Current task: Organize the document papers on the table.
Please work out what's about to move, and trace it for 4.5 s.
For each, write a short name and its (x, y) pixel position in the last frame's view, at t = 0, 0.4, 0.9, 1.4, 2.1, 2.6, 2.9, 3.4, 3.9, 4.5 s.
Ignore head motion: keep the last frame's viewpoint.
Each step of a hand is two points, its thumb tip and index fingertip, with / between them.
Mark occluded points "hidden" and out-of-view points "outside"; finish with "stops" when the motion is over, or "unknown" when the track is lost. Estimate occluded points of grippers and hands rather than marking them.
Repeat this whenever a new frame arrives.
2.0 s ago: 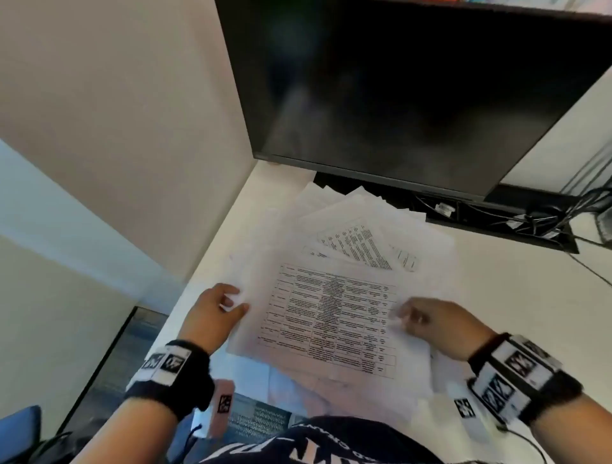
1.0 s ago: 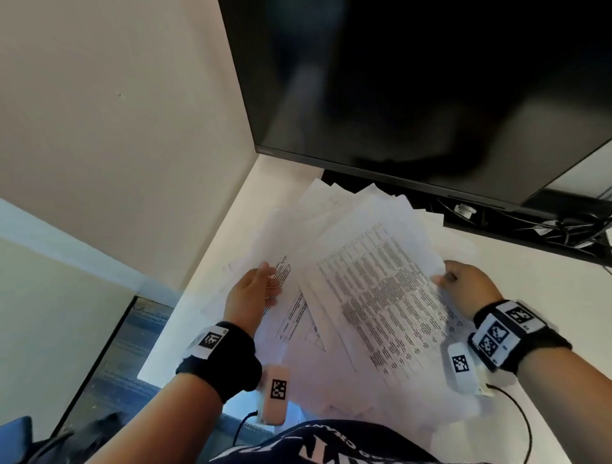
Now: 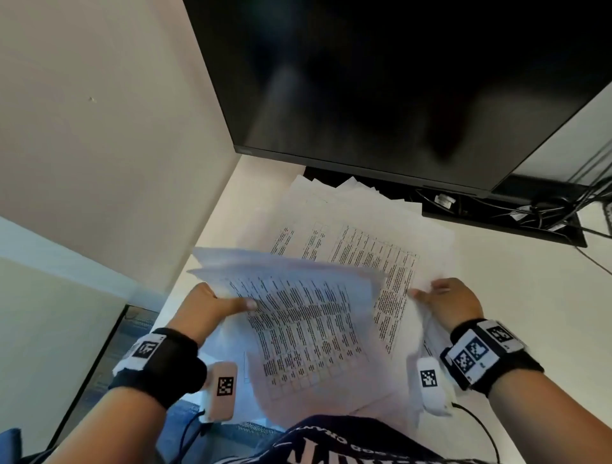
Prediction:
bundle of printed white sheets: (304, 320) (325, 330) (322, 302) (315, 299) (314, 300) (310, 297) (335, 283) (344, 316) (289, 306) (285, 311)
left hand: (261, 306)/(246, 303) (291, 323)/(286, 313) (290, 269)/(283, 258) (274, 259)/(266, 237) (280, 268)/(273, 265) (266, 274)/(264, 258) (292, 268)/(291, 259) (310, 281)/(301, 275) (248, 278)/(244, 272) (243, 282)/(239, 272)
right hand: (407, 289)/(430, 285) (416, 284)/(418, 288) (407, 287)/(405, 288) (409, 302)/(417, 292) (435, 295)/(429, 305) (437, 311)/(434, 317) (399, 336)/(397, 336) (433, 307)/(428, 301) (397, 298)/(395, 300) (361, 290)/(362, 289)

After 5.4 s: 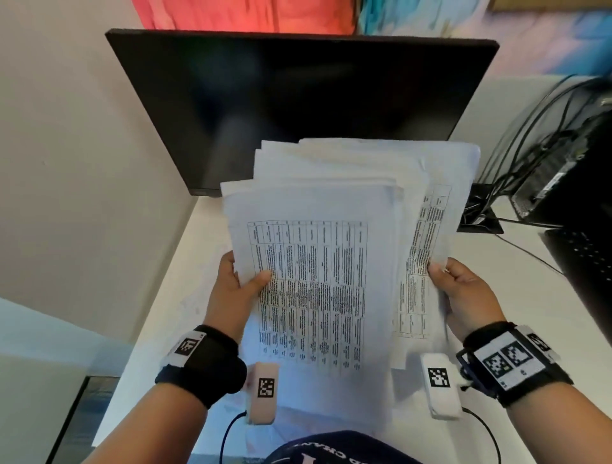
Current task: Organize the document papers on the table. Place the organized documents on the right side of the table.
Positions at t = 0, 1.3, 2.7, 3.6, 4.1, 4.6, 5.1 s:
bundle of printed white sheets: (316, 292) (361, 268) (360, 280) hidden hidden hidden (499, 291)
left hand: (267, 272)/(253, 250) (337, 277)/(313, 247) (336, 295)/(322, 279) unknown
right hand: (432, 270)/(420, 258) (417, 240)/(415, 224) (432, 225)/(427, 219) unknown

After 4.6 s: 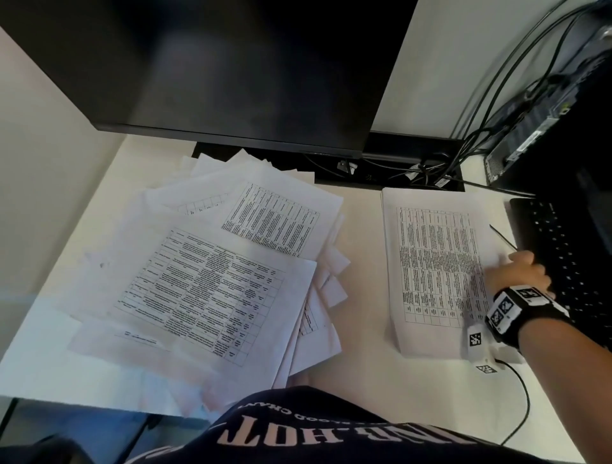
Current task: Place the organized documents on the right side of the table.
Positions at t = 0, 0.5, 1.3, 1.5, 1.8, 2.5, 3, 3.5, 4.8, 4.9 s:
bundle of printed white sheets: (203, 294) (203, 294) (202, 324) (192, 330) (173, 316) (180, 270) (208, 290) (187, 324) (219, 245) (227, 254)

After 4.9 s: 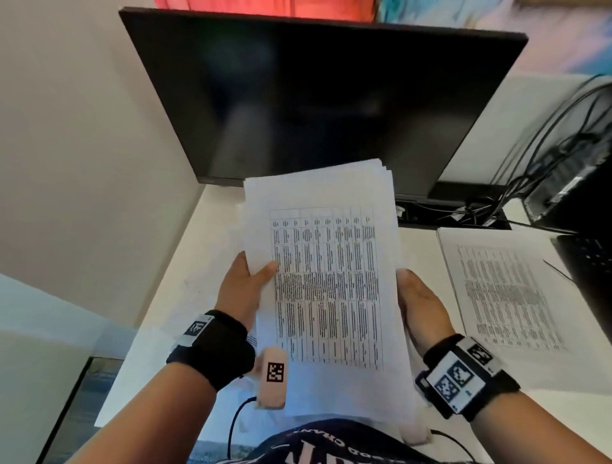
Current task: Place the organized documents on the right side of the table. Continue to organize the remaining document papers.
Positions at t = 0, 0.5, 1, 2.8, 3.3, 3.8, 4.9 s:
bundle of printed white sheets: (325, 287) (348, 203) (329, 248) hidden hidden (495, 292) (495, 292)
left hand: (276, 259)/(263, 248) (277, 212)/(255, 178) (263, 218)/(253, 205) unknown
right hand: (395, 270)/(377, 277) (412, 224)/(411, 203) (389, 246)/(386, 239) unknown

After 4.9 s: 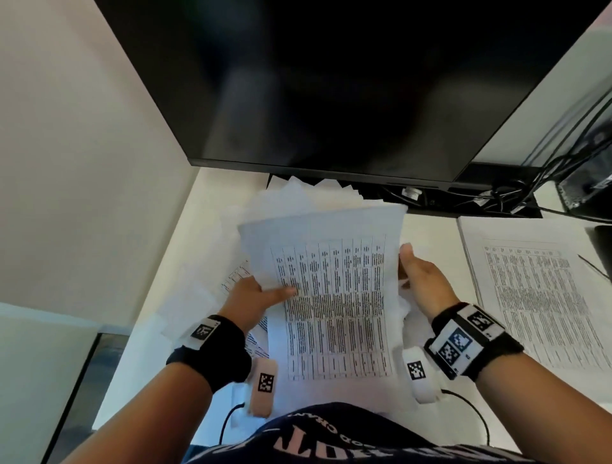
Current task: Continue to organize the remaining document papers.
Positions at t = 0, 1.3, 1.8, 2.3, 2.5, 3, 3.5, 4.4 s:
bundle of printed white sheets: (333, 306) (284, 356) (287, 365) (291, 320) (303, 312) (316, 358) (297, 360) (283, 298)
left hand: (299, 288)/(288, 289) (250, 350)/(241, 338) (263, 367)/(245, 345) (251, 304)/(240, 296) (253, 295)/(215, 278) (269, 361)/(272, 353) (250, 371)/(252, 349) (223, 286)/(222, 283)
right hand: (400, 245)/(381, 271) (382, 278)/(377, 277) (329, 290)/(344, 295) (352, 291)/(352, 281) (348, 313)/(338, 308) (354, 291)/(369, 294) (346, 273)/(347, 270) (364, 280)/(357, 271)

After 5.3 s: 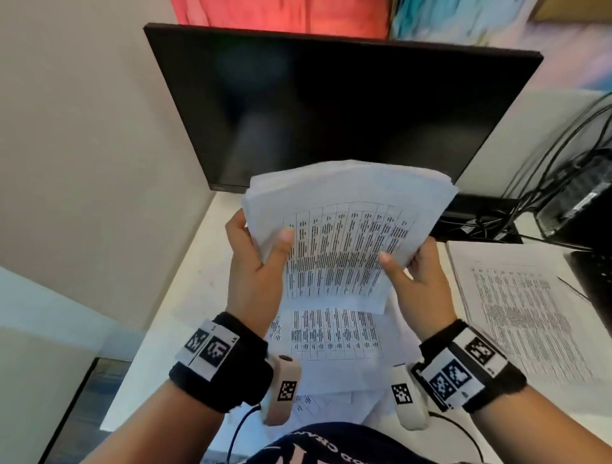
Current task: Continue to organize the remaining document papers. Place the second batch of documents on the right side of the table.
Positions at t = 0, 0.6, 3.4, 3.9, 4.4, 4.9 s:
bundle of printed white sheets: (339, 256) (341, 252) (528, 319) stops
bundle of printed white sheets: (330, 335) (330, 335) (330, 335) (334, 302) (314, 302) (329, 290)
left hand: (286, 229)/(261, 206) (270, 244)/(274, 237) unknown
right hand: (382, 253)/(394, 230) (394, 244)/(395, 236) unknown

